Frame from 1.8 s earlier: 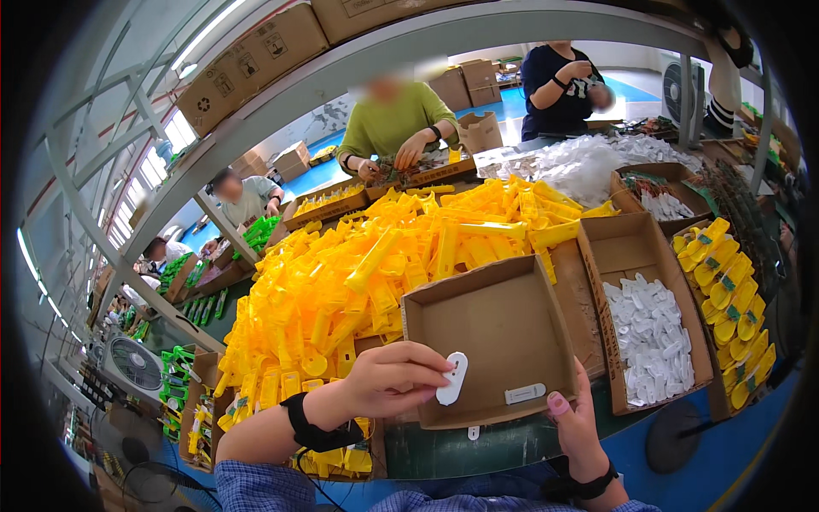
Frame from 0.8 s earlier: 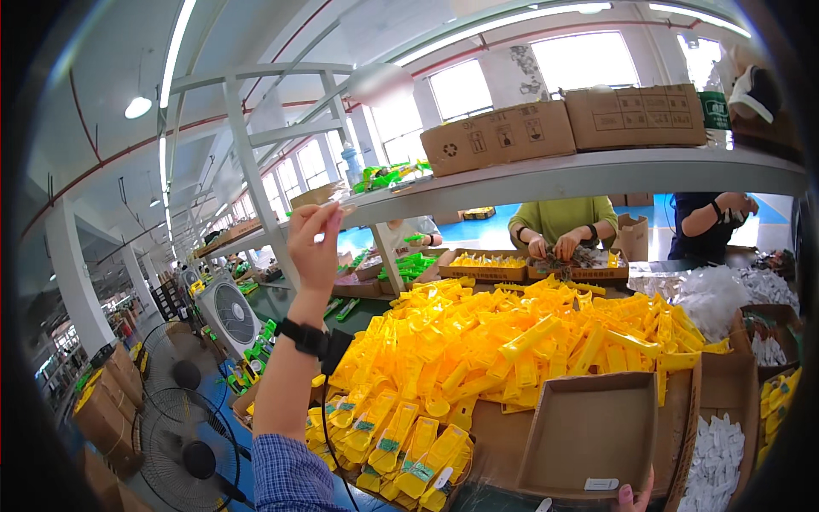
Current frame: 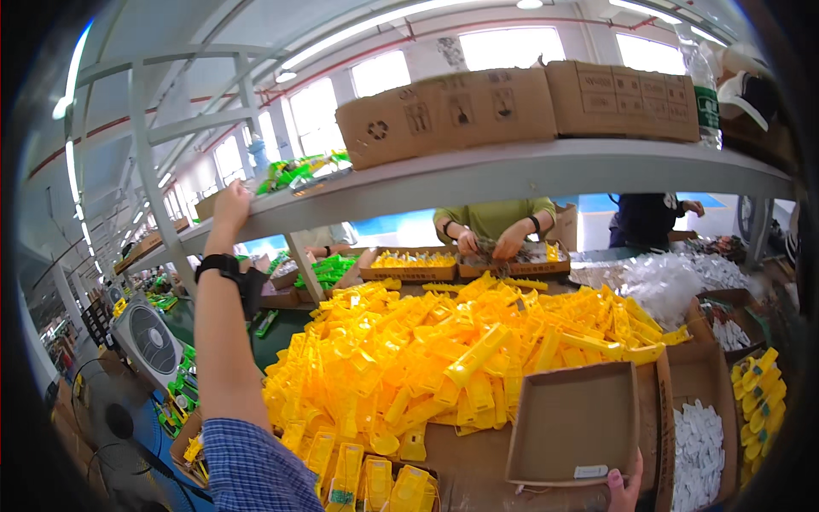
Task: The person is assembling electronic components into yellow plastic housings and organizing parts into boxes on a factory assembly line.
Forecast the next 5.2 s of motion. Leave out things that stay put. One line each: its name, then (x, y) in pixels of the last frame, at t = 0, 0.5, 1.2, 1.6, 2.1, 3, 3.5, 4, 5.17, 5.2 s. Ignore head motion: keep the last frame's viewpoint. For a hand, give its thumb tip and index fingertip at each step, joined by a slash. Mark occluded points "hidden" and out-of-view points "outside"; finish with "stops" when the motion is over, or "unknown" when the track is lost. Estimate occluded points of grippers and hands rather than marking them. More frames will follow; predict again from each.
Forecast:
small square cardboard box: (575, 425) (556, 431) (542, 441) (541, 456) (585, 442) (593, 438) (577, 464) (585, 498) (557, 487) (555, 487)
translucent oblong plastic cover: (590, 471) (590, 471) (564, 488) (548, 453) (266, 216) hidden hidden hidden hidden hidden
pile of white plastic covers: (697, 454) (697, 454) (697, 454) (697, 454) (697, 454) (697, 454) (697, 454) (697, 454) (676, 461) (675, 462)
left hand: (241, 190)/(237, 180) (207, 171)/(205, 158) (554, 496)/(558, 482) (527, 480)/(535, 463) (259, 234)/(235, 224) (248, 202)/(255, 205) outside outside/(514, 494) (504, 510)/(493, 483) (501, 510)/(490, 483)
right hand: (614, 473)/(634, 447) (600, 482)/(617, 451) (591, 500)/(615, 457) (598, 497)/(620, 462) (620, 490)/(637, 464) (628, 487)/(645, 462) (628, 498)/(625, 478) unknown

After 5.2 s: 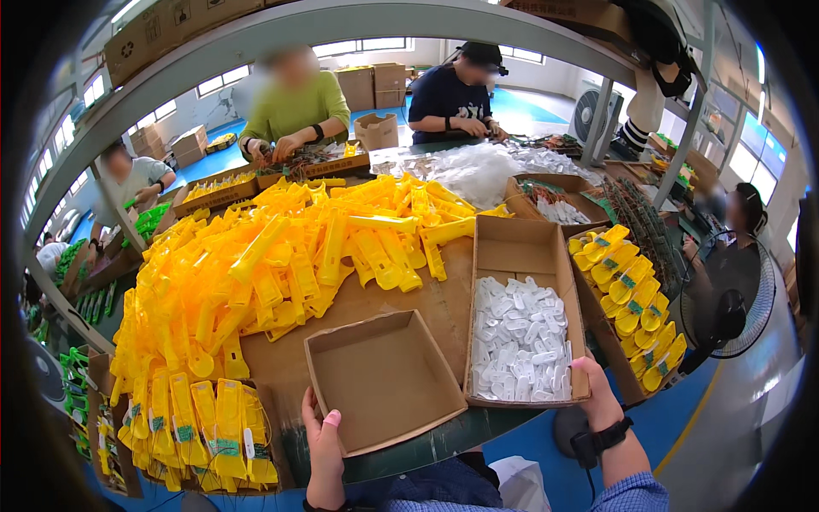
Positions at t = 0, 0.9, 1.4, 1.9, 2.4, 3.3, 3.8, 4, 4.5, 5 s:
small square cardboard box: (384, 381) (453, 362) (462, 353) (464, 352) (464, 347) (467, 342) (469, 339) stops
long printed cardboard box: (523, 311) (590, 243) (595, 234) (599, 219) (603, 212) (582, 204) (552, 195) (537, 193) (484, 191) (502, 181)
pile of white plastic covers: (520, 339) (576, 281) (577, 273) (536, 289) (507, 312) (484, 329) (476, 334) (476, 333) (495, 357) (495, 357)
white oval plastic cover: hidden (625, 216) (631, 204) (628, 200) (627, 205) (599, 198) (568, 196) (559, 192) hidden hidden
left hand: (334, 416)/(314, 388) (422, 392)/(383, 368) (456, 381)/(406, 361) (473, 370)/(415, 350) (464, 369)/(412, 345) (451, 367)/(412, 352) (444, 368)/(400, 353) (443, 366)/(399, 351) (504, 393)/(490, 356) (490, 382)/(479, 352)
right hand: (577, 364)/(566, 343) (603, 340)/(624, 313) (592, 333)/(624, 307) (568, 339)/(609, 316) (560, 349)/(601, 327) (541, 351)/(580, 331) (538, 351)/(571, 331) (541, 348)/(573, 331) (532, 344)/(557, 324) (551, 342)/(580, 323)

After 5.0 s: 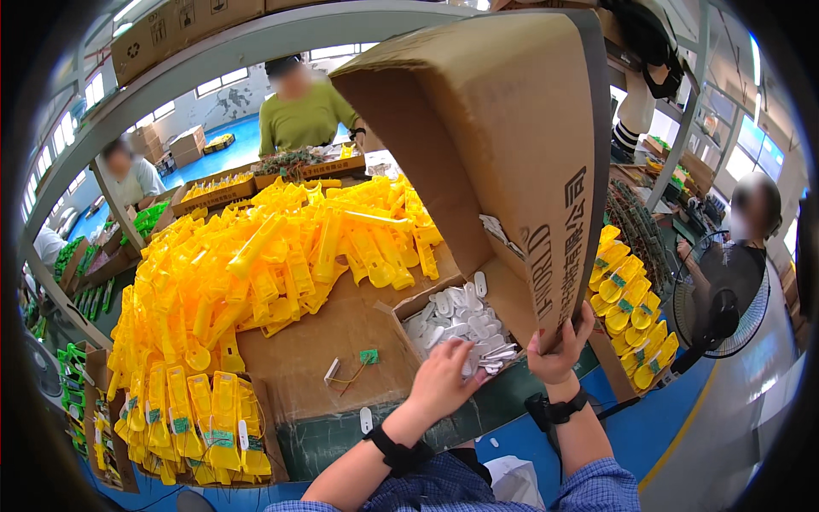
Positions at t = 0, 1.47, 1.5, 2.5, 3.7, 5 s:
long printed cardboard box: (493, 179) (402, 291) (402, 298) (355, 298) (414, 249) (458, 193)
white oval plastic cover: hidden (440, 262) (439, 269) (366, 360) (435, 292) hidden
left hand: (483, 376)/(471, 347) (306, 392)/(321, 361) (306, 392)/(319, 362) (267, 373)/(258, 342) (362, 350)/(282, 262) (377, 163)/(419, 68)
right hand: (542, 337)/(569, 318) (465, 381)/(513, 342) (464, 367)/(505, 328) (507, 321)/(509, 307) (422, 309)/(422, 290) (462, 304)/(464, 290)

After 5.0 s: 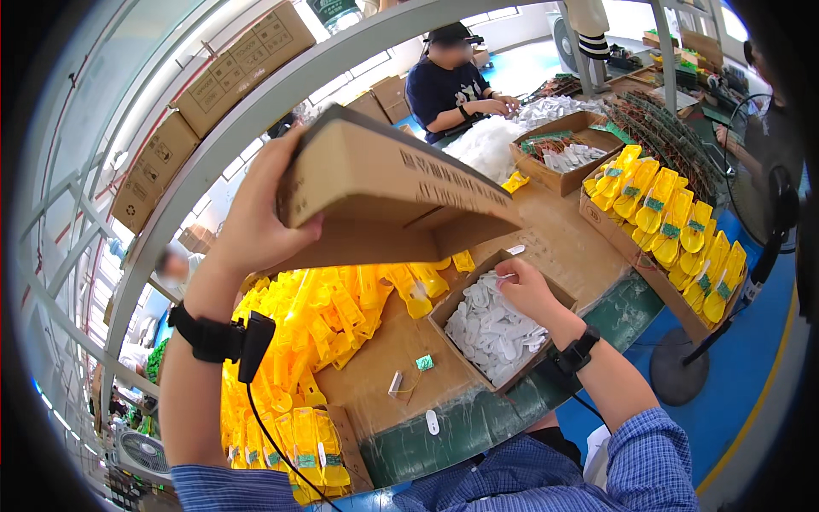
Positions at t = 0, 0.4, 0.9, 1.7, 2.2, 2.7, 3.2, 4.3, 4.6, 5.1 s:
long printed cardboard box: (397, 205) (401, 218) (381, 233) (411, 286) (415, 284) (380, 283) (318, 279) (311, 263) (320, 279) (352, 334)
left hand: (317, 216)/(305, 128) (324, 269)/(290, 158) (297, 406)/(285, 365) (381, 405)/(316, 384) (351, 405)/(290, 370) (291, 421)/(276, 382) (256, 462)/(253, 426) (272, 460)/(273, 432) (273, 465)/(283, 421) (288, 466)/(288, 444)
right hand: (496, 287)/(497, 272) (499, 283)/(500, 265) (496, 260)/(497, 234) (398, 330)/(399, 346) (412, 327)/(400, 340) (469, 322)/(456, 318) (450, 371)/(431, 352) (347, 444)/(331, 416) (332, 442)/(320, 408) (531, 236)/(525, 217)

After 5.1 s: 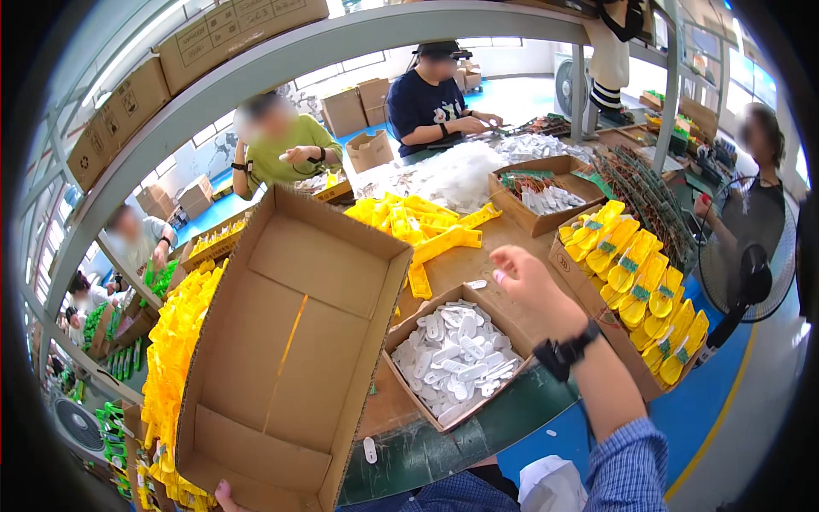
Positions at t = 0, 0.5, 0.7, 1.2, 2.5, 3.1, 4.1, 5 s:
small square cardboard box: (457, 356) (457, 356) (457, 356) (457, 356) (457, 356) (457, 356) (461, 360) (557, 352)
long printed cardboard box: (292, 352) (268, 356) (272, 342) (257, 347) (244, 346) (220, 338) (265, 350) (347, 360)
pile of white plastic covers: (456, 356) (456, 356) (456, 356) (456, 356) (456, 356) (456, 356) (460, 361) (554, 352)
white oval plastic cover: (475, 284) (475, 284) (475, 284) (418, 313) hidden hidden hidden hidden
white oval plastic cover: hidden (480, 265) (447, 297) hidden hidden hidden hidden hidden
left hand: (219, 485)/(217, 459) (223, 505)/(226, 491) (220, 489)/(221, 471) (218, 501)/(226, 488) (214, 501)/(209, 484) (215, 488)/(206, 483) (222, 484)/(222, 466) (273, 461)/(282, 434)
right hand: (495, 280)/(492, 259) (480, 275)/(486, 268) (454, 302)/(455, 294) (416, 327)/(424, 312) (411, 329)/(406, 325) (393, 344)/(390, 338) (527, 359)/(519, 346) (624, 373)/(616, 355)

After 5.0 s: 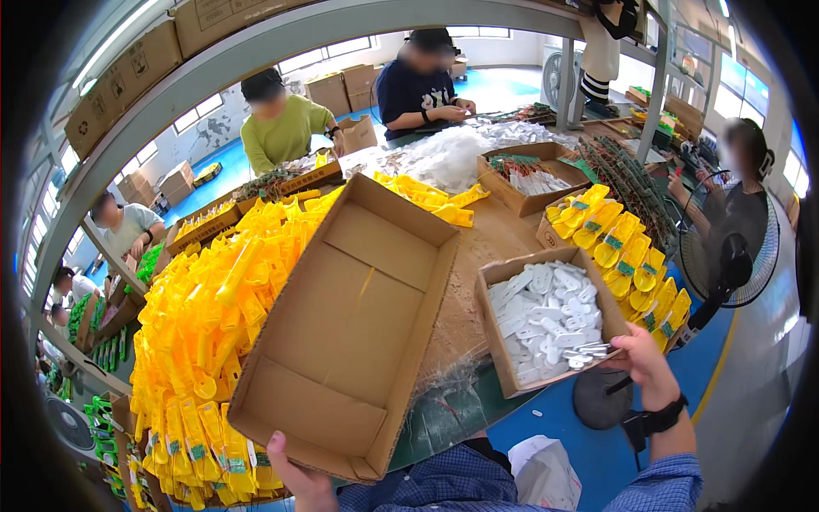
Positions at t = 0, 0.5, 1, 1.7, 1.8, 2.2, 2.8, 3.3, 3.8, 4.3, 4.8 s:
small square cardboard box: (550, 320) (511, 308) (492, 346) (544, 339) (544, 339) hidden hidden hidden hidden hidden hidden
long printed cardboard box: (348, 326) (450, 362) (477, 322) (493, 291) (493, 291) hidden hidden hidden hidden hidden hidden
pile of white plastic covers: (548, 320) (511, 311) (483, 346) (462, 315) hidden hidden hidden hidden hidden hidden hidden
white oval plastic cover: (537, 412) (537, 412) (537, 412) (537, 412) (537, 412) (539, 412) (506, 403) hidden hidden hidden hidden
left hand: (274, 437)/(281, 409) (393, 397)/(401, 377) (384, 400)/(381, 383) (475, 484)/(493, 475) (502, 480)/(521, 470) (566, 401)/(581, 384) (548, 383)/(561, 367) (537, 382)/(552, 363) (525, 385)/(540, 364) (514, 386)/(529, 362) (518, 384)/(534, 356)
right hand: (616, 340)/(606, 324) (605, 298)/(590, 287) (565, 311)/(559, 306) (566, 416)/(568, 415) (558, 415)/(562, 414) (538, 416)/(541, 415) (510, 406)/(509, 407) (497, 401)/(495, 401) (503, 404)/(504, 405) stops

